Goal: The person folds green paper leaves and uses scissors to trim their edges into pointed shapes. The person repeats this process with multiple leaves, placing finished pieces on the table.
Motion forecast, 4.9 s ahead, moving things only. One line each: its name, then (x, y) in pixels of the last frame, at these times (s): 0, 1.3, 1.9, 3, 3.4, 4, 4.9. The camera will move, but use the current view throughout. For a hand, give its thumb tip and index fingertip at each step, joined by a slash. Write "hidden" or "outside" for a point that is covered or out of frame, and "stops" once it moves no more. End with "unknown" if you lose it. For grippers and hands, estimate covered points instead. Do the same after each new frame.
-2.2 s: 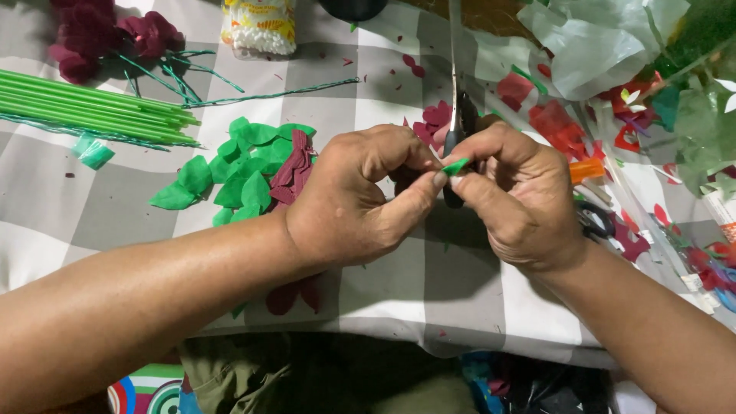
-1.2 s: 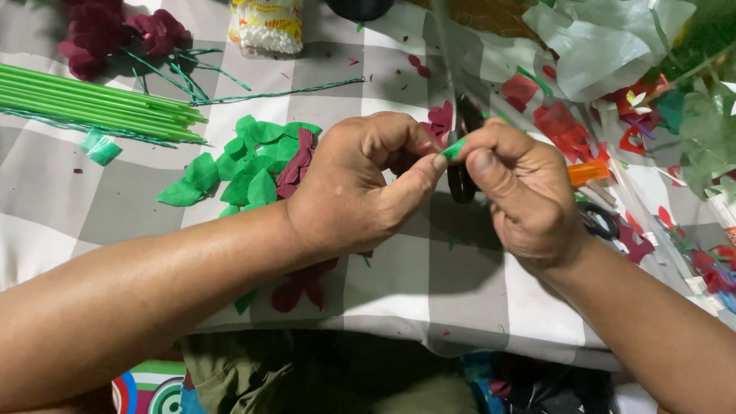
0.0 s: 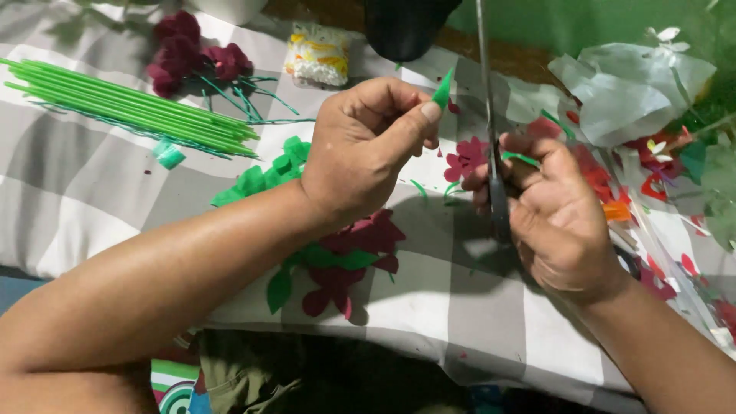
large black-handled scissors: (492, 140) (465, 163) (461, 160) (478, 164) (473, 162) (475, 167) (482, 163)
green paper leaf pair: (444, 90) (466, 114) (461, 110) (456, 106) (465, 112) stops
left hand: (431, 109)/(431, 127) (450, 139)/(446, 156) (448, 134)/(439, 152) (447, 121)/(432, 143) (453, 126)/(438, 152) (456, 129)/(440, 150) (451, 126)/(437, 140)
right hand: (509, 205)/(505, 145) (446, 245)/(488, 180) (440, 243)/(483, 181) (488, 251)/(496, 190) (483, 247)/(490, 189) (482, 250)/(489, 191) (483, 234)/(500, 193)

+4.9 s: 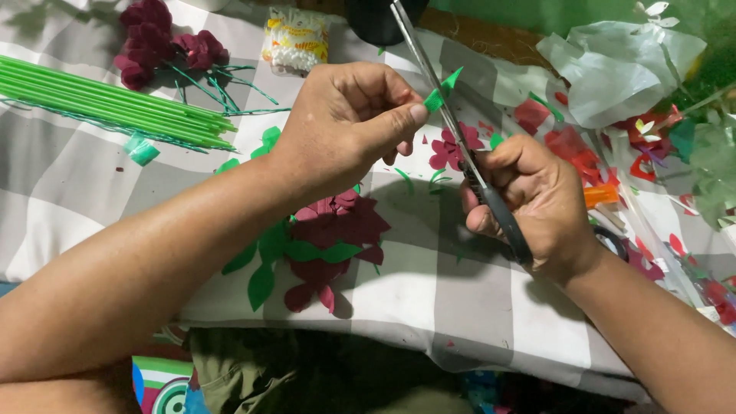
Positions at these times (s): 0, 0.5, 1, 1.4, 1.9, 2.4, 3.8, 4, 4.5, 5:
large black-handled scissors: (463, 147) (462, 151) (457, 155) (455, 156) (455, 151) (455, 148) (448, 148) (448, 146) (456, 152) (459, 152)
green paper leaf pair: (443, 91) (443, 97) (440, 109) (438, 106) (431, 62) (445, 79) (436, 81) (438, 80) (436, 77) (447, 84)
left hand: (428, 110)/(415, 125) (424, 116)/(410, 133) (415, 123)/(396, 139) (417, 116)/(399, 133) (414, 97)/(405, 118) (430, 119)/(427, 133) (424, 117)/(420, 133) (423, 113)/(418, 135) (423, 105)/(409, 131) (429, 111)/(417, 136)
right hand: (466, 221)/(484, 178) (484, 234)/(481, 184) (483, 240)/(481, 182) (470, 237)/(476, 179) (446, 239)/(472, 169) (433, 228)/(478, 166) (427, 229)/(467, 174) (434, 236)/(468, 181) (467, 239)/(477, 180) (472, 232)/(480, 181)

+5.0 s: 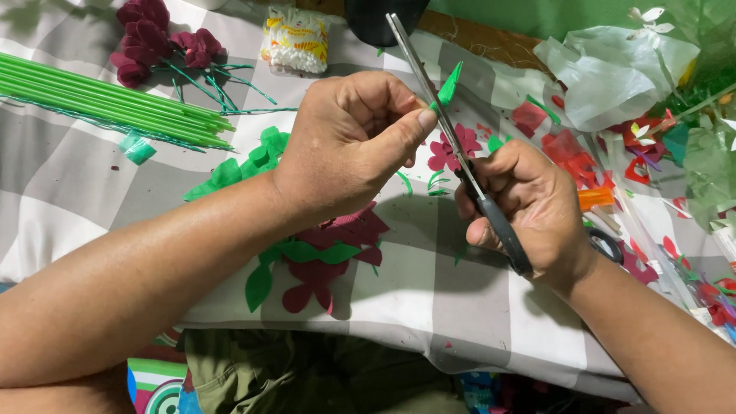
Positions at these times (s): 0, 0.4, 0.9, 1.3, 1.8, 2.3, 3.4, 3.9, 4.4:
large black-handled scissors: (459, 155) (462, 156) (463, 157) (462, 157) (456, 155) (454, 151) (459, 211) stops
green paper leaf pair: (449, 87) (450, 89) (450, 89) (445, 92) (442, 86) (377, 10) (477, 188) (455, 177) (456, 167)
left hand: (430, 113)/(417, 139) (431, 116)/(417, 135) (429, 117)/(412, 135) (429, 116)/(411, 136) (424, 111)/(409, 132) (370, 40)/(371, 52) (466, 192)/(460, 195) (456, 181)/(439, 186) (451, 161)/(446, 172)
right hand: (471, 235)/(479, 184) (474, 237)/(483, 179) (479, 238)/(486, 180) (476, 241)/(482, 178) (462, 236)/(477, 175) (468, 234)/(474, 154) (467, 198)/(472, 189) (460, 195)/(459, 194) (461, 207)/(464, 186)

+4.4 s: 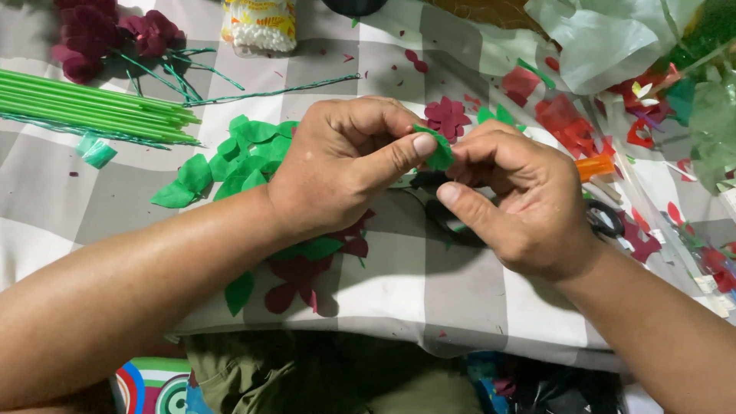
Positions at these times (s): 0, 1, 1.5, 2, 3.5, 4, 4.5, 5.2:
green paper leaf pair: (436, 148) (446, 165) (449, 175) (519, 137) (494, 128) stops
green paper leaf pair: hidden hidden hidden hidden (242, 183) (242, 183) (242, 183) (265, 157)
left hand: (429, 142)/(426, 155) (434, 156)/(423, 169) (427, 143)/(425, 157) (427, 153)/(397, 171) (396, 373)/(390, 361) (385, 380)/(380, 378) (389, 380)/(390, 377) (403, 387)/(402, 369)
right hand: (445, 191)/(448, 168) (457, 181)/(465, 171) (484, 159)/(453, 146) (515, 128)/(516, 138) (517, 96)/(522, 89) (312, 138)/(303, 130) (253, 201)/(222, 176) (274, 159)/(274, 156)

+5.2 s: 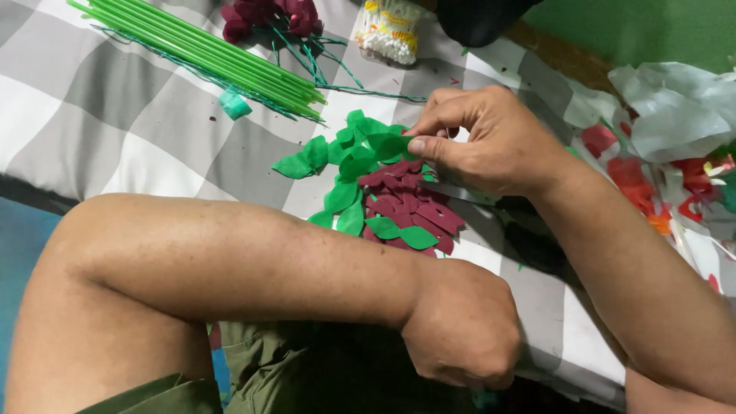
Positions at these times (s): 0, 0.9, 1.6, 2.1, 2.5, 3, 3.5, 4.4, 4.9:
green paper leaf pair: (389, 146) (588, 186) (585, 202) (575, 205) (568, 204) (568, 207) (560, 206) (569, 211) (564, 211)
left hand: (478, 379)/(473, 364) (579, 201)/(568, 188) (563, 208)/(566, 178) (570, 220)/(571, 187) (564, 213)/(561, 181) (561, 216)/(566, 189) (563, 216)/(556, 210) (567, 212)/(546, 215) (564, 214)/(554, 209)
right hand: (410, 149)/(407, 146) (635, 205)/(633, 198) (625, 220)/(620, 213) (604, 216)/(607, 214) (593, 220)/(599, 217) (575, 216)/(578, 192) (582, 209)/(573, 206) (576, 223)/(571, 199) (570, 220)/(570, 211)

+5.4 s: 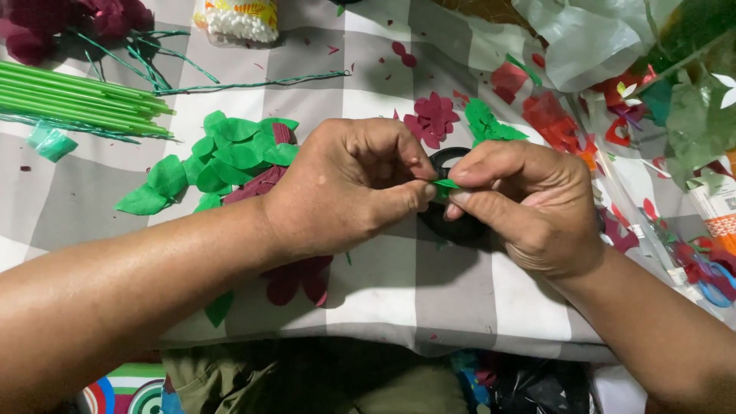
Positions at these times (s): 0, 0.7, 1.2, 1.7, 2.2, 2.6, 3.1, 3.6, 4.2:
green paper leaf pair: (445, 186) (445, 200) (454, 173) (451, 180) (445, 185) (446, 182) (453, 187) (444, 192) (444, 201)
left hand: (435, 191)/(426, 185) (436, 206)/(443, 198) (417, 167)/(440, 147) (433, 188)/(428, 158) (433, 195)/(432, 169) (438, 195)/(439, 167) (433, 188)/(421, 202) (435, 195)/(437, 185) (433, 201)/(435, 198)
right hand: (458, 197)/(463, 185) (458, 207)/(460, 194) (461, 189)/(470, 183) (494, 201)/(475, 127) (462, 189)/(461, 179) (464, 181)/(463, 182) (452, 200)/(450, 174) (457, 201)/(462, 194) (450, 199)/(458, 212)

